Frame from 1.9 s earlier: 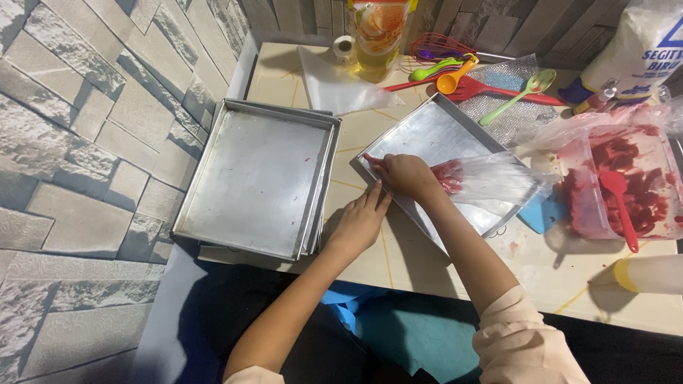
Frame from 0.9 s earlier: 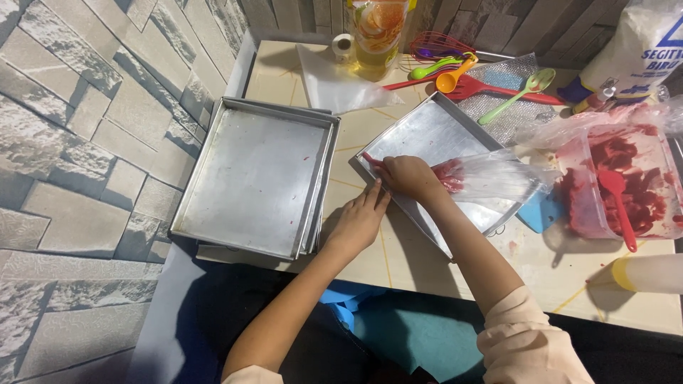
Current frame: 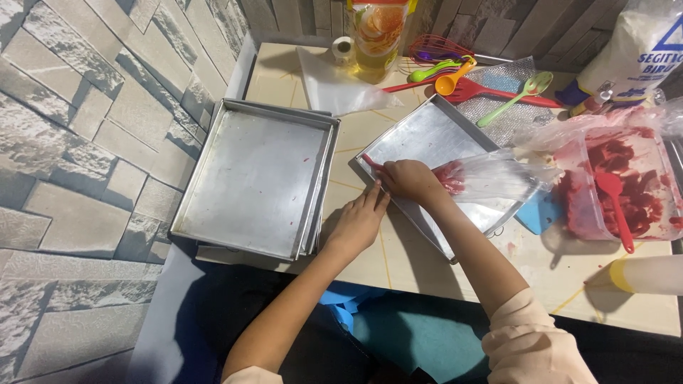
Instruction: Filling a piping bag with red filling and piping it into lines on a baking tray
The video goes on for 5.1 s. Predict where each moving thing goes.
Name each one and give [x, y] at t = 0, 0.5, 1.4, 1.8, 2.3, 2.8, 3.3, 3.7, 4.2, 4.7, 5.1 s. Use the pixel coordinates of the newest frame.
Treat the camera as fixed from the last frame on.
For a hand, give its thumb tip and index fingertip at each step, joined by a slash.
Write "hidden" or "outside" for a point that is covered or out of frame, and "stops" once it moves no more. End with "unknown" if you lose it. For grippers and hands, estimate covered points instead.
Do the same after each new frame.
clear piping bag with red filling: [457, 177] [457, 177] [459, 179] [460, 179] [461, 180] [462, 179] [469, 176] [469, 187] [485, 185] stops
right hand: [382, 172]/[390, 176] [385, 174]/[391, 177] [386, 177]/[394, 181] [387, 178]/[395, 183] [390, 181]/[396, 184] [391, 182]/[397, 183] [393, 180]/[398, 183] [409, 166]/[419, 163] [407, 171]/[426, 160] [420, 153]/[426, 155] [422, 151]/[428, 158]

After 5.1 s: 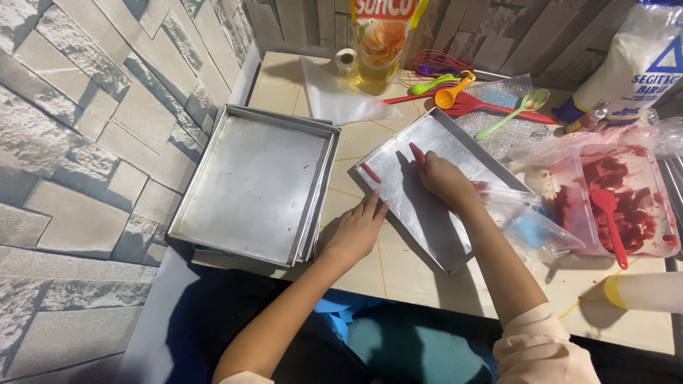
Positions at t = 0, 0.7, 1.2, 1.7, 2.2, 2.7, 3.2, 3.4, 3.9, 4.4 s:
clear piping bag with red filling: [485, 193] [486, 194] [484, 193] [468, 188] [460, 187] stops
right hand: [421, 162]/[427, 169] [412, 164]/[423, 174] [414, 158]/[419, 171] [391, 163]/[403, 170] [386, 162]/[400, 168] [382, 161]/[397, 168] [387, 166]/[398, 168] [389, 164]/[399, 167] stops

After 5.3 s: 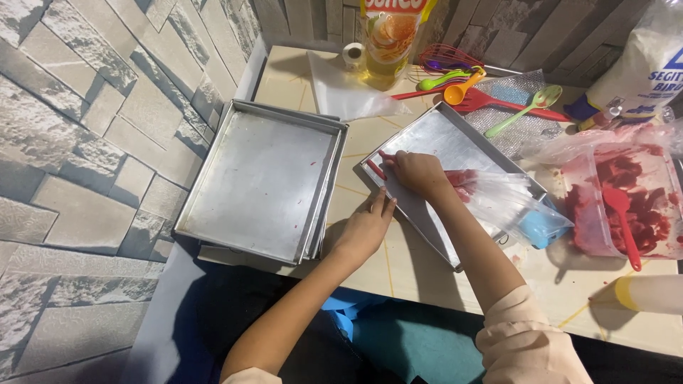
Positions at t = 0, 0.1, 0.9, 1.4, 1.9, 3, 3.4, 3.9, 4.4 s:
clear piping bag with red filling: [466, 183] [467, 184] [469, 186] [471, 186] [473, 186] [475, 188] [477, 189] stops
right hand: [393, 158]/[403, 165] [392, 158]/[404, 166] [395, 157]/[404, 168] [395, 159]/[405, 169] [397, 162]/[406, 171] [399, 166]/[410, 176] [402, 168]/[410, 176] stops

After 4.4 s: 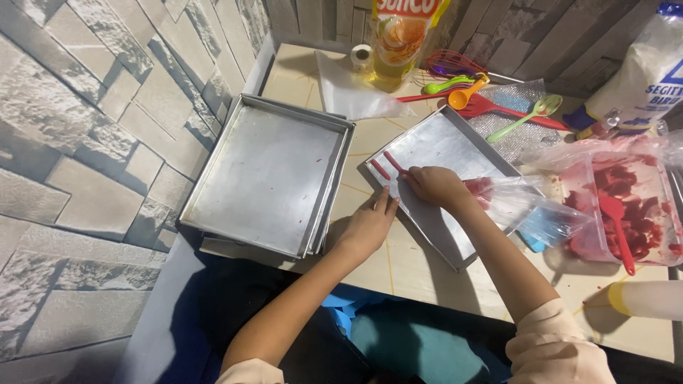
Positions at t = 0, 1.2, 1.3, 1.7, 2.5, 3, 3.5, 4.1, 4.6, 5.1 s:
clear piping bag with red filling: [483, 192] [473, 200] [468, 198] [463, 186] [470, 192] [467, 196] [469, 199] [469, 195] [456, 197] [472, 184]
right hand: [406, 172]/[416, 179] [431, 152]/[436, 159] [428, 150]/[434, 154] [425, 155]/[449, 150] [444, 147]/[448, 155] [447, 151]/[445, 158] [444, 156]/[436, 163] [446, 156]/[440, 158] [415, 151]/[431, 155] [405, 152]/[421, 155]

